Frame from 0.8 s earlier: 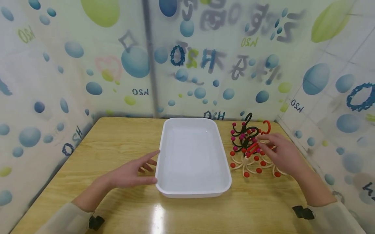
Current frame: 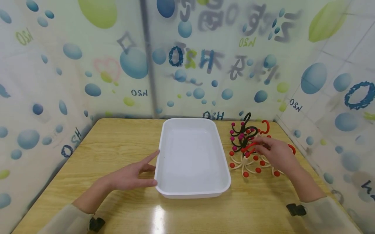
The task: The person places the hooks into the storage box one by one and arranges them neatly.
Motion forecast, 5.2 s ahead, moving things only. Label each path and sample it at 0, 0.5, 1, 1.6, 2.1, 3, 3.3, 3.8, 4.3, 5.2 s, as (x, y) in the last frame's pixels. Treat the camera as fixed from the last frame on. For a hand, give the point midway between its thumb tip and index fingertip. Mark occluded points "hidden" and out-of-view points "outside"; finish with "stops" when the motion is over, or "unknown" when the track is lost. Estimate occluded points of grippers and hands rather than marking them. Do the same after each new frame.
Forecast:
cream and red multi-prong hook: (245, 160) (244, 157) (242, 154) (236, 143) (210, 138) (184, 132) (182, 133) stops
right hand: (250, 146) (249, 146) (247, 141) (239, 127) (208, 120) (182, 115) (179, 118) (179, 119) (182, 118) (212, 120)

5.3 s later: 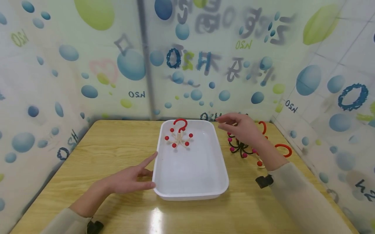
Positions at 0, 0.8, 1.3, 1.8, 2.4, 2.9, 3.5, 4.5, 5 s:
cream and red multi-prong hook: (274, 161) (274, 161) (274, 161) (273, 162) (274, 162) (272, 161) (246, 152) (204, 132) (200, 130)
right hand: (215, 124) (271, 135) (283, 144) (282, 147) (283, 147) (280, 145) (252, 135) (205, 115) (201, 115)

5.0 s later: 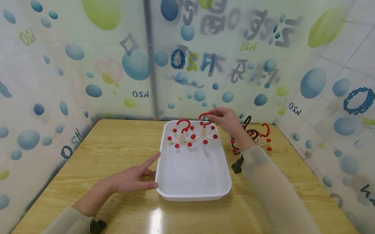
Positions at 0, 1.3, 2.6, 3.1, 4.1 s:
right hand: (205, 116) (204, 121) (237, 135) (248, 133) (251, 133)

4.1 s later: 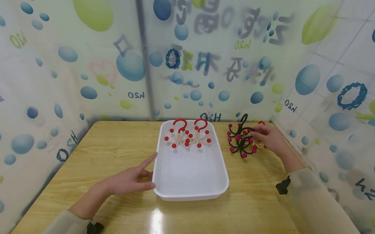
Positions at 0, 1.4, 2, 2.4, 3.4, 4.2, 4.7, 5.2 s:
black and pink multi-prong hook: (243, 143) (239, 141) (218, 142) (199, 146) (180, 151) stops
right hand: (247, 131) (244, 128) (223, 128) (203, 133) (180, 139) (180, 139) (187, 139) (209, 141)

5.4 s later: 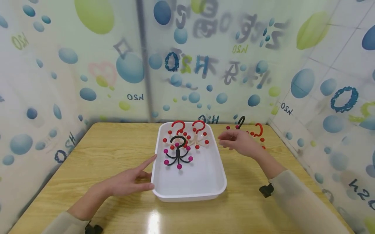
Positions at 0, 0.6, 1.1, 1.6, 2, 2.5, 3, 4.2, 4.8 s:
cream and red multi-prong hook: (254, 138) (254, 138) (254, 138) (253, 139) (254, 139) (258, 136) (257, 136) (211, 145) (202, 149)
right hand: (216, 142) (255, 132) (261, 129) (257, 128) (257, 127) (262, 125) (262, 124) (213, 130) (202, 135)

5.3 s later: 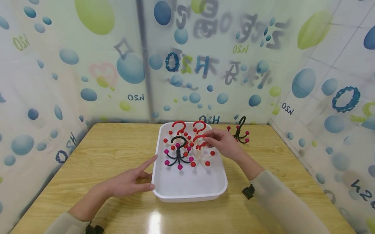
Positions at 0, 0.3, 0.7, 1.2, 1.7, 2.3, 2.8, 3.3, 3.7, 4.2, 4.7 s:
right hand: (200, 139) (201, 140) (202, 141) (206, 139) (217, 143) (239, 134) (248, 125) (244, 118) (241, 117) (243, 119) (245, 119)

